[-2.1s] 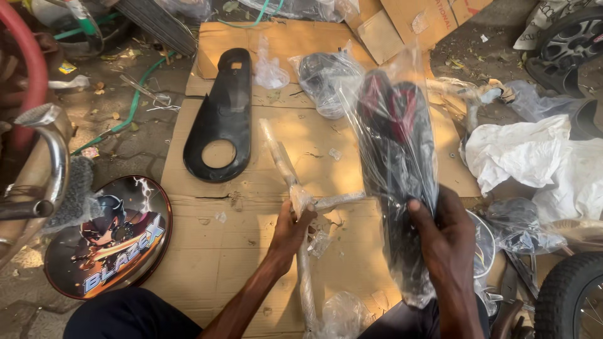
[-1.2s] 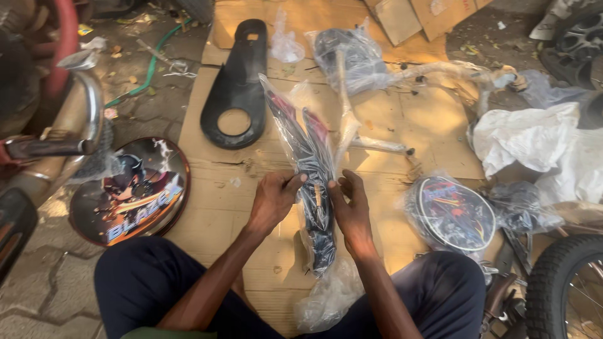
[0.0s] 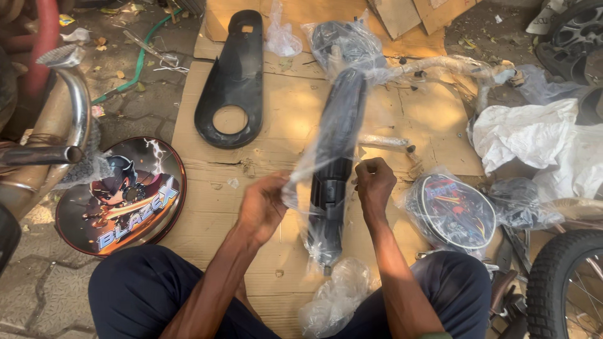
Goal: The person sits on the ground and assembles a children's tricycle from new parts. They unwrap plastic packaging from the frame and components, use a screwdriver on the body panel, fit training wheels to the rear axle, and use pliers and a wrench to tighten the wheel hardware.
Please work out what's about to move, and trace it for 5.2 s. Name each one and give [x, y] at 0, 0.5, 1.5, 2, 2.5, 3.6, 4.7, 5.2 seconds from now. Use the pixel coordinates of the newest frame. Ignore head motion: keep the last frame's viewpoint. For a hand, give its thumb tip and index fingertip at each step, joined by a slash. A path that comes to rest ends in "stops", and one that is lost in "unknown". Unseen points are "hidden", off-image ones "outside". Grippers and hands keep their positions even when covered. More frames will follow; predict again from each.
long black jointed mudguard with red reflector: [332, 169] [309, 186] [311, 180] [330, 193] [320, 193] [332, 194] [221, 141] [250, 165]
black curved mudguard with metal bracket: [334, 184] [316, 189] [322, 176] [338, 194] [330, 196] [343, 194] [241, 141] [268, 152]
long clear plastic mudguard bag: [328, 169] [309, 186] [307, 171] [338, 176] [348, 170] [350, 172] [301, 205] [384, 202]
left hand: [294, 182]/[298, 186] [288, 167]/[275, 160] [326, 187]/[301, 163] [336, 217]/[324, 169] [328, 212]/[329, 187] [345, 216]/[340, 172] [227, 121]/[225, 112] [212, 129]/[222, 121]
right hand: [359, 165]/[359, 169] [345, 179]/[347, 163] [360, 150]/[350, 141] [363, 98]/[357, 105] [391, 114]/[362, 126] [373, 109]/[371, 120] [315, 223]/[313, 182] [437, 226]/[428, 207]

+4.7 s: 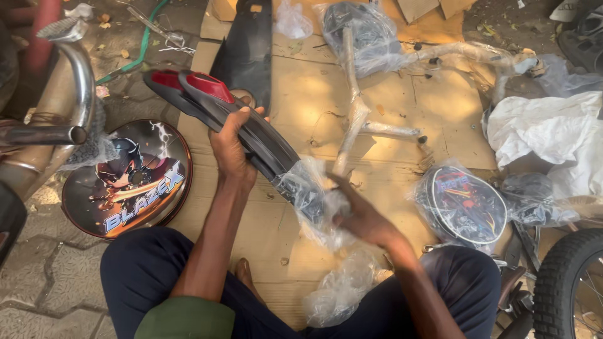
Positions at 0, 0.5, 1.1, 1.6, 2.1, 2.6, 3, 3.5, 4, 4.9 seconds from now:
long black jointed mudguard with red reflector: [236, 130] [264, 156] [256, 160] [272, 163] [309, 167] [299, 178] [311, 173] [302, 173] [312, 142] [305, 92]
black curved mudguard with metal bracket: [258, 132] [284, 140] [271, 147] [288, 156] [325, 167] [317, 189] [326, 179] stops
long clear plastic mudguard bag: [316, 200] [401, 198] [361, 233] [340, 287] [334, 285] stops
left hand: [243, 109]/[240, 99] [226, 116]/[236, 108] [210, 126]/[224, 118] [256, 121]/[266, 117] [315, 146]/[316, 151] [315, 186]/[302, 184] [316, 166]/[318, 172] [309, 158]/[311, 163] [324, 170]/[315, 155] [312, 149]/[309, 135]
right hand: [329, 219]/[328, 176] [457, 227]/[448, 206] [357, 233]/[362, 225] [329, 284]/[353, 290] [410, 285]/[414, 272] [496, 333]/[499, 311] [480, 327]/[495, 304] [489, 320]/[499, 317] [491, 301]/[509, 308] outside

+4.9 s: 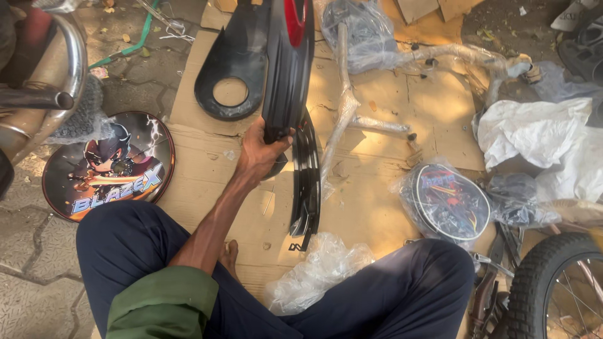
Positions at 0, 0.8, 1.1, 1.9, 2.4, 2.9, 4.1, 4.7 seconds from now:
long black jointed mudguard with red reflector: [285, 80] [255, 59] [265, 55] [260, 52] [271, 57] [275, 59] [267, 64] [271, 66]
yellow screwdriver with green handle: hidden [349, 217] [311, 194] [301, 193] stops
left hand: [291, 138]/[288, 124] [283, 125]/[276, 110] [283, 124]/[280, 107] [282, 122]/[279, 104] [284, 128]/[285, 109] [286, 131]/[288, 112] [287, 139]/[279, 110] [288, 140]/[282, 110]
right hand: [566, 299]/[594, 308] [350, 240]/[360, 221] [313, 221]/[321, 198] [304, 220]/[313, 201] [304, 222]/[314, 204] [302, 220]/[308, 213] [302, 222]/[313, 204] [300, 224]/[313, 205]

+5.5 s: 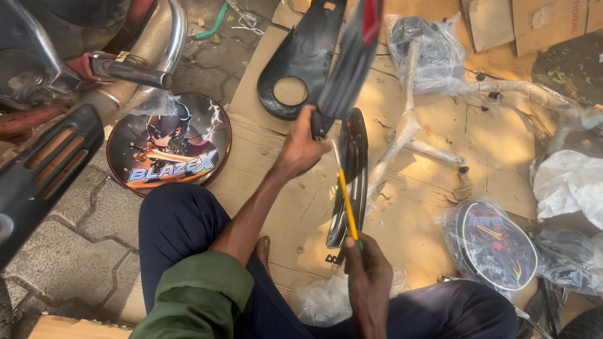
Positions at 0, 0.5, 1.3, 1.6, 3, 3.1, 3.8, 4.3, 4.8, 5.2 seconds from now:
long black jointed mudguard with red reflector: [345, 75] [227, 94] [220, 96] stops
black curved mudguard with metal bracket: [351, 179] [351, 179] [365, 179] [365, 132] [344, 100] [344, 99] [350, 105] [353, 109] stops
yellow screwdriver with green handle: [351, 218] [356, 234] [393, 233] [388, 221] [362, 195] [360, 197] [359, 198] [353, 209] [355, 208] [361, 205]
left hand: [328, 141]/[314, 109] [229, 92]/[217, 83] [362, 221]/[351, 193] [345, 154]/[353, 144] [336, 115]/[326, 109] [336, 117]/[326, 107] [341, 120]/[335, 114] [344, 126]/[336, 121] stops
right hand: [350, 240]/[346, 235] [353, 253]/[350, 249] [384, 255]/[380, 248] [371, 241]/[375, 236] [360, 223]/[373, 204] [357, 226]/[370, 206] [361, 235]/[372, 214] [353, 238]/[362, 234] [376, 235]/[356, 237] [361, 241]/[373, 224]

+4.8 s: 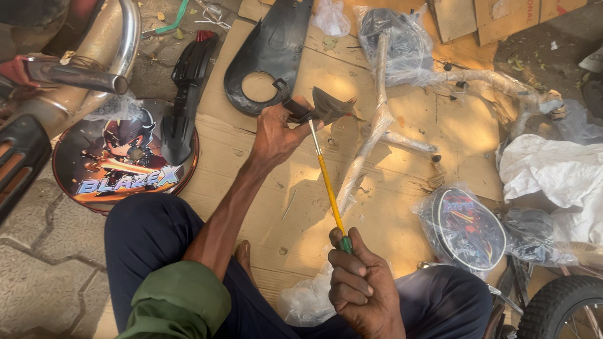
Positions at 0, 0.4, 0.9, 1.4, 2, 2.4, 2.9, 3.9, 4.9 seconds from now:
black curved mudguard with metal bracket: [328, 105] [329, 105] [334, 110] [326, 106] [324, 102] [323, 103] [323, 108] [278, 58] [131, 93]
yellow screwdriver with green handle: [334, 205] [340, 201] [333, 204] [334, 202] [338, 197] [334, 194] [331, 200] [319, 204] [295, 237]
left hand: [322, 123]/[311, 118] [321, 122]/[309, 114] [325, 126]/[311, 123] [316, 125]/[307, 110] [311, 121]/[304, 109] [311, 121]/[304, 113] [310, 128]/[303, 122] [249, 84]/[240, 80] [194, 113]/[180, 120]
right hand: [357, 231]/[338, 234] [343, 238]/[354, 220] [336, 234]/[332, 238] [341, 230]/[329, 226] [338, 232]/[350, 209] [334, 235]/[344, 209] [334, 229]/[339, 227] [328, 229]/[313, 231] [300, 258]/[309, 248]

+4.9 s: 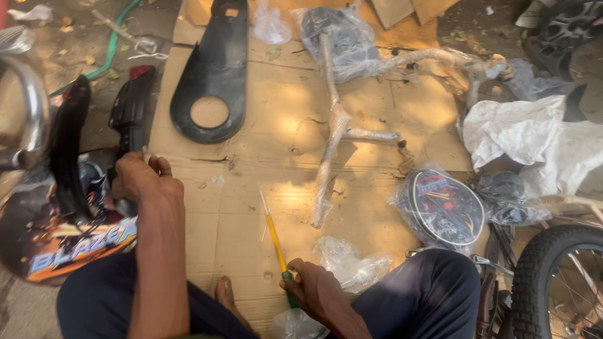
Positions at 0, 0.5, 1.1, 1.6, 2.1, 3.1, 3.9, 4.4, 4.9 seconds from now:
plastic-wrapped handlebar with stem: [339, 123] [335, 120] [296, 112] [290, 112] [295, 135] stops
clear bag of black training wheels and parts: [339, 42] [339, 42] [339, 42] [320, 50] [318, 127] [323, 138] [321, 139] [320, 148] [323, 143]
left hand: [142, 155]/[129, 165] [251, 151]/[245, 148] [305, 169]/[283, 147] [313, 183]/[295, 159] [265, 163]/[259, 143] [303, 159]/[294, 160] [314, 153]/[312, 153] [275, 144]/[280, 142] [295, 144]/[293, 148]
right hand: [287, 276]/[295, 263] [316, 147]/[338, 128] [337, 84]/[336, 59] [339, 51]/[344, 57] [290, 206]/[288, 198] [363, 179]/[365, 167] [317, 154]/[320, 151] [387, 141]/[392, 146] [315, 172]/[317, 158]

